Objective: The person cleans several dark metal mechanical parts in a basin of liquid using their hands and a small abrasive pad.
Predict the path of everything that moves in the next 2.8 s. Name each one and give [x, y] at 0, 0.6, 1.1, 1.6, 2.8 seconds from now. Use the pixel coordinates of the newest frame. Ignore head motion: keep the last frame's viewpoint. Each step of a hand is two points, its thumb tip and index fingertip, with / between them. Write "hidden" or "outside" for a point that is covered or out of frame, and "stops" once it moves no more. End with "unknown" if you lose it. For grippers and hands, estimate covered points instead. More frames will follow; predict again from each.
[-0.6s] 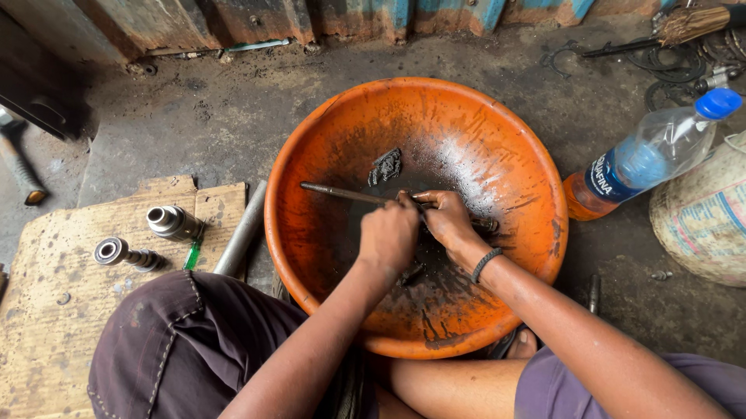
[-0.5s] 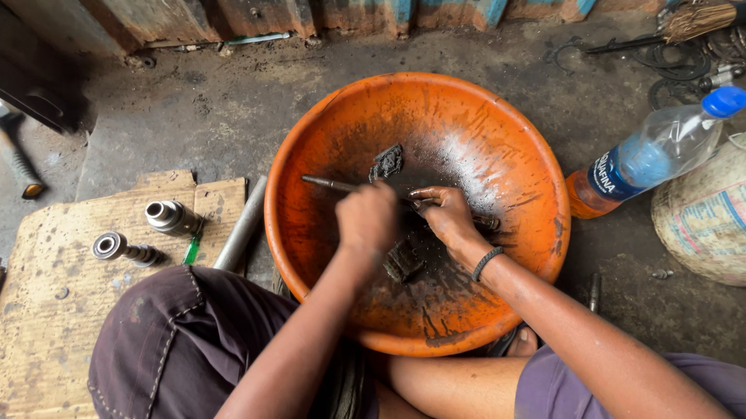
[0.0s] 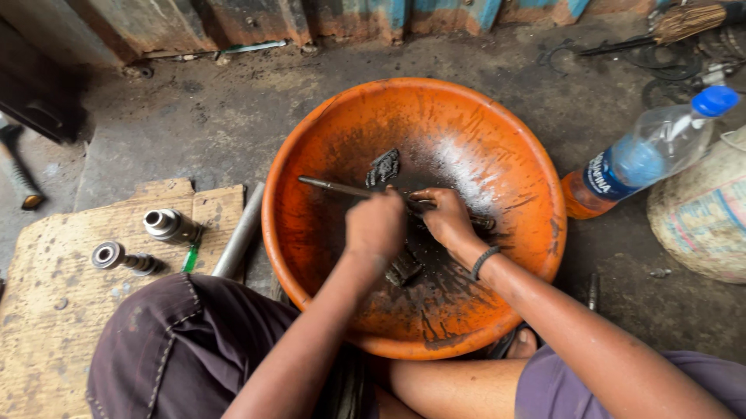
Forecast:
left hand: [390, 206]/[387, 184] [375, 204]/[377, 208] [381, 204]/[389, 192] [397, 213]/[400, 187] [361, 190]/[363, 192]
right hand: [425, 215]/[408, 195] [420, 214]/[414, 208] [416, 209]/[415, 197] [420, 204]/[417, 192] [415, 203]/[417, 197]

